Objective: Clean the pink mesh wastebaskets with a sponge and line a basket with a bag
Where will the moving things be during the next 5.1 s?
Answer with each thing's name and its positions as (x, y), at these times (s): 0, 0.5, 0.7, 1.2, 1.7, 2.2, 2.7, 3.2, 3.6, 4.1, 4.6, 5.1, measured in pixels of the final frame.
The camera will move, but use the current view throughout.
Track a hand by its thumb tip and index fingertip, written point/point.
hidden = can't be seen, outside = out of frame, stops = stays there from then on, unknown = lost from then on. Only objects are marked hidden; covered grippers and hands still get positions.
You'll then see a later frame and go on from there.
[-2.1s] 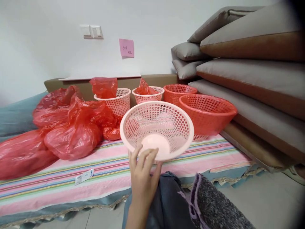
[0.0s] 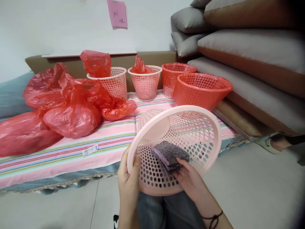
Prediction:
pink mesh wastebasket: (172, 149) (172, 147) (174, 147) (166, 124) (154, 107) (155, 107) (155, 105) (153, 105) (152, 105) (152, 105) (151, 103) (151, 103)
gray sponge cloth with purple trim: (170, 156) (170, 158) (169, 156) (157, 134) (146, 119) (143, 118) (149, 116) (149, 116) (147, 117) (148, 117) (151, 109) (149, 109)
left hand: (138, 154)/(133, 143) (140, 154)/(134, 143) (144, 155)/(137, 142) (141, 124)/(141, 120) (140, 95)/(141, 94) (139, 102)/(139, 98) (137, 105)/(136, 103) (134, 108)/(134, 107) (132, 108)/(133, 109) (131, 109)/(129, 107) (147, 107)/(146, 106) (145, 105)/(147, 107)
right hand: (177, 157)/(177, 155) (177, 157)/(171, 151) (160, 156)/(161, 145) (152, 139)/(155, 127) (147, 118)/(147, 112) (142, 114)/(141, 108) (149, 117)/(149, 113) (144, 118)/(148, 113) (143, 121)/(143, 114) (147, 128)/(145, 117) (152, 110)/(151, 110) (150, 115)/(148, 109)

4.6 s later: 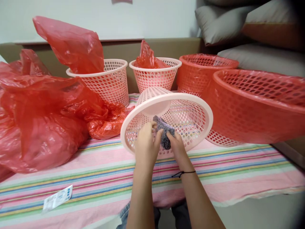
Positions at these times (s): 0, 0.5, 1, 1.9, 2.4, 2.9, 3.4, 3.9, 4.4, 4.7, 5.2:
pink mesh wastebasket: (166, 122) (166, 122) (166, 122) (166, 122) (166, 122) (166, 122) (170, 123) (172, 123) (175, 122) stops
gray sponge cloth with purple trim: (164, 132) (161, 130) (159, 133) (162, 130) (158, 126) (170, 131) (154, 137) (158, 134) stops
left hand: (159, 131)/(157, 128) (155, 125)/(158, 126) (155, 135)/(151, 126) (154, 123)/(160, 124) (163, 135)/(150, 118) (160, 139)/(168, 129) (136, 126)/(131, 117) (136, 126)/(137, 120) (141, 126)/(141, 120) stops
right hand: (165, 130)/(162, 129) (162, 141)/(158, 128) (164, 132)/(163, 127) (176, 138)/(164, 131) (162, 132)/(163, 119) (165, 132)/(168, 124) (158, 140)/(151, 130) (159, 137)/(159, 127) (162, 138)/(156, 128) (162, 139)/(155, 128) (160, 131)/(161, 122)

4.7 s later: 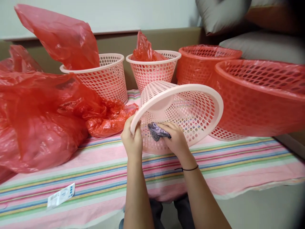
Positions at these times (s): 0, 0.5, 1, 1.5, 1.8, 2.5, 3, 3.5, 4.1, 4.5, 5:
gray sponge cloth with purple trim: (158, 132) (158, 131) (157, 131) (158, 131) (157, 132) (157, 132) (159, 129) (162, 132) (154, 137) (168, 135) (160, 132)
right hand: (163, 136)/(155, 125) (160, 128)/(161, 118) (155, 133)/(153, 126) (146, 136)/(148, 128) (158, 127)/(158, 120) (152, 133)/(156, 124) (160, 130)/(156, 120) (155, 131)/(154, 123) (153, 131)/(151, 123) (165, 133)/(161, 125) (158, 125)/(156, 121)

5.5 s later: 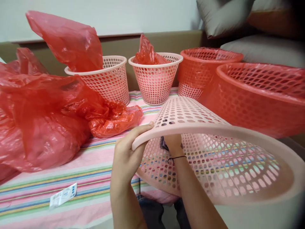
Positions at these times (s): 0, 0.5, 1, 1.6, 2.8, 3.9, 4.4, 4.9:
pink mesh wastebasket: (207, 151) (194, 134) (193, 133) (190, 131) (177, 129) (189, 152) (188, 141) (188, 139)
gray sponge cloth with purple trim: (165, 142) (166, 161) (176, 129) (170, 138) (168, 123) (175, 167) (169, 135) (166, 138)
left hand: (146, 138)/(153, 128) (142, 127)/(145, 120) (148, 130)/(153, 121) (145, 128)/(148, 120) (158, 160)/(155, 148) (136, 139)/(128, 122) (150, 121)/(156, 118) (155, 122)/(159, 119)
right hand: (166, 128)/(164, 127) (161, 152)/(157, 145) (172, 121)/(172, 116) (166, 138)/(164, 131) (163, 122)/(162, 118) (168, 165)/(163, 153) (166, 133)/(163, 124) (161, 137)/(159, 130)

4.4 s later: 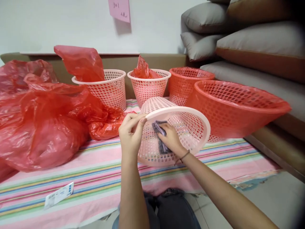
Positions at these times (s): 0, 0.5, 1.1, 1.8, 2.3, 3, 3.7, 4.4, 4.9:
pink mesh wastebasket: (171, 132) (172, 131) (169, 132) (167, 133) (165, 131) stops
gray sponge cloth with purple trim: (162, 136) (160, 141) (157, 133) (167, 171) (164, 165) (160, 158) (155, 148) (151, 134) (156, 174)
left hand: (146, 119)/(150, 116) (149, 120)/(152, 118) (138, 126)/(142, 122) (132, 129)/(135, 133) (127, 131)/(129, 139) (126, 133)/(129, 132) (127, 134)/(130, 137) (126, 134)/(130, 135) (123, 134)/(127, 137)
right hand: (159, 134)/(157, 127) (155, 139)/(154, 133) (154, 130)/(153, 125) (162, 170)/(156, 161) unknown

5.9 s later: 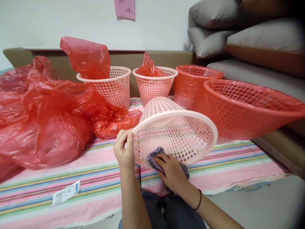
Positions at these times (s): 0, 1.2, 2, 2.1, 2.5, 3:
pink mesh wastebasket: (173, 132) (182, 135) (186, 135) stops
gray sponge cloth with purple trim: (162, 163) (160, 140) (160, 136) (160, 137) (177, 187) (160, 136)
left hand: (131, 132)/(135, 129) (154, 134)/(150, 139) (155, 133)/(154, 136) (154, 133)/(154, 136) (153, 133)/(152, 136) (152, 133)/(152, 136)
right hand: (159, 169)/(151, 157) (156, 136)/(156, 129) (158, 128)/(157, 124) (158, 129)/(157, 125) (171, 180)/(166, 179) (156, 127)/(156, 123)

